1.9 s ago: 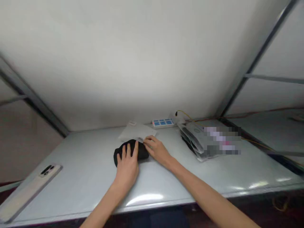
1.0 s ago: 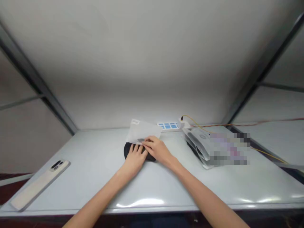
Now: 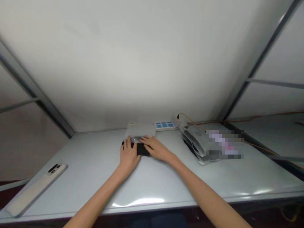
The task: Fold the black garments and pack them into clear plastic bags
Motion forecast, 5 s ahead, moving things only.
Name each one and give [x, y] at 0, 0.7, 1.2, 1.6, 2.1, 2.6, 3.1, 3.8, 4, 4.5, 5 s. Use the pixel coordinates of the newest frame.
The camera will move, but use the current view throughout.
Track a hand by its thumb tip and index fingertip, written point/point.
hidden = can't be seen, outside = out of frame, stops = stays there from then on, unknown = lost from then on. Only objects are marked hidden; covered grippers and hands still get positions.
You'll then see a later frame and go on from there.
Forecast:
black garment: [138, 148] [140, 146] [137, 144] [137, 144] [140, 149] [143, 158] [142, 165] [144, 165] [144, 164] [141, 152] [140, 149]
clear plastic bag: [141, 132] [141, 132] [138, 132] [139, 132] [139, 133] [150, 139] [155, 146] [154, 145] [155, 144] [138, 134] [136, 136]
left hand: [138, 153]/[137, 142] [139, 156]/[140, 141] [140, 152]/[141, 140] [142, 151]/[143, 140] [145, 151]/[149, 148] [130, 163]/[139, 152] [135, 168]/[146, 164] [134, 161]/[142, 153] [134, 161]/[143, 152] [132, 157]/[137, 145] [136, 151]/[133, 142]
right hand: [145, 146]/[138, 141] [144, 149]/[143, 133] [151, 140]/[148, 139] [143, 138]/[139, 134] [133, 138]/[134, 135] [134, 142]/[135, 142] [135, 147]/[135, 143] [140, 146]/[137, 148] [141, 143]/[138, 147] [144, 142]/[139, 141] [147, 142]/[144, 140]

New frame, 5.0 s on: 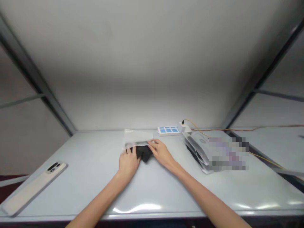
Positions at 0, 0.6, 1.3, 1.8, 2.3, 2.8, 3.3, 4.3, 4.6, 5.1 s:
black garment: [141, 152] [142, 154] [145, 150] [140, 147] [141, 148] [143, 149] [146, 149] [146, 139] [144, 138] [141, 140]
clear plastic bag: [138, 139] [137, 138] [139, 139] [150, 141] [147, 137] [146, 139] [149, 139] [145, 136] [143, 137] [139, 138]
left hand: [137, 154]/[135, 144] [140, 161]/[143, 152] [142, 154]/[143, 145] [143, 147]/[143, 144] [143, 146]/[141, 142] [138, 147]/[141, 141] [134, 149]/[138, 146] [138, 151]/[140, 151] [138, 153]/[141, 152] [135, 150]/[137, 150]
right hand: [150, 146]/[146, 143] [152, 145]/[148, 142] [152, 144]/[148, 142] [154, 141]/[149, 138] [154, 144]/[149, 143] [158, 144]/[154, 143] [151, 158]/[142, 153] [146, 149]/[139, 143] [145, 147]/[139, 145] [142, 149]/[139, 148]

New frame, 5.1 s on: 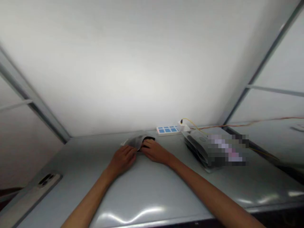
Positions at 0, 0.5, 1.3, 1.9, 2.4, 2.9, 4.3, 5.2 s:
black garment: [141, 142] [142, 142] [139, 143] [139, 142] [140, 143] [140, 143] [143, 144] [154, 156]
clear plastic bag: [138, 141] [140, 141] [138, 143] [138, 142] [138, 143] [139, 143] [143, 144] [156, 154]
left hand: [134, 154]/[137, 153] [130, 154]/[135, 154] [131, 154]/[136, 154] [132, 152]/[134, 151] [132, 155]/[140, 151] [131, 156]/[140, 152] [133, 153]/[134, 145] unknown
right hand: [143, 152]/[139, 151] [144, 158]/[140, 152] [145, 151]/[143, 150] [149, 149]/[148, 148] [150, 149]/[147, 148] [151, 149]/[148, 148] [150, 149]/[147, 140] [169, 162]/[158, 153]

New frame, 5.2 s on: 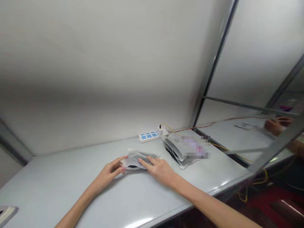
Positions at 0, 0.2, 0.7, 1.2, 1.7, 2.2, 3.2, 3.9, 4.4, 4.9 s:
black garment: [135, 163] [163, 133] [173, 140] [173, 139] [176, 144] stops
clear plastic bag: [137, 160] [166, 134] [178, 140] [178, 140] [180, 144] stops
right hand: [150, 166]/[139, 159] [174, 142]/[168, 132] [167, 148]/[173, 139] [169, 143]/[172, 135] unknown

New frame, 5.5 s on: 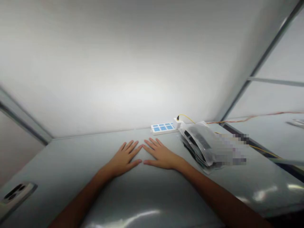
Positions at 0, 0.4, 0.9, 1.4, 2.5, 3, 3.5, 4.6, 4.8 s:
black garment: [199, 141] [199, 141] [199, 141] [199, 141] [139, 146] [140, 147] [145, 148] [159, 175] [148, 158]
clear plastic bag: [202, 142] [202, 142] [202, 142] [202, 142] [138, 141] [139, 141] [143, 144] [110, 141] [108, 140]
left hand: [140, 162]/[143, 146] [140, 162]/[143, 146] [141, 161]/[143, 145] [140, 161]/[142, 146] [133, 149]/[135, 145] [139, 154]/[144, 150] [137, 149]/[141, 143] [151, 179]/[159, 173] [143, 167]/[149, 159]
right hand: [144, 164]/[142, 145] [144, 165]/[142, 145] [145, 164]/[142, 145] [159, 147]/[158, 130] [146, 148]/[139, 139] [146, 149]/[139, 141] [147, 142]/[139, 138] [112, 139]/[108, 135] [133, 128]/[127, 127]

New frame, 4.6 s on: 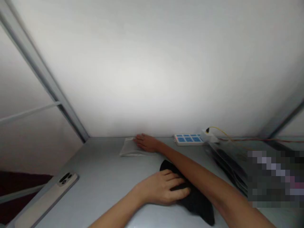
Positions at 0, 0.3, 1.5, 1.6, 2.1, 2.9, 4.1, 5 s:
black garment: [188, 193] [174, 171] [186, 167] [187, 171] [177, 176] [176, 196] [175, 195] [169, 196]
plastic bag packed with a dark garment: [240, 166] [240, 166] [240, 166] [240, 166] [240, 166] [240, 166] [237, 154] [167, 150]
left hand: [180, 196]/[188, 191] [169, 180]/[176, 173] [168, 178]/[179, 168] [163, 180]/[178, 170] [159, 171]/[160, 160] [175, 198]/[176, 179] [170, 193]/[171, 175] [166, 154]/[166, 159]
right hand: [137, 145]/[133, 140] [160, 137]/[152, 135] [210, 160]/[203, 156] [221, 175]/[218, 167] [189, 174]/[189, 160] [193, 183]/[187, 170] [236, 164]/[235, 144] [169, 156]/[162, 144]

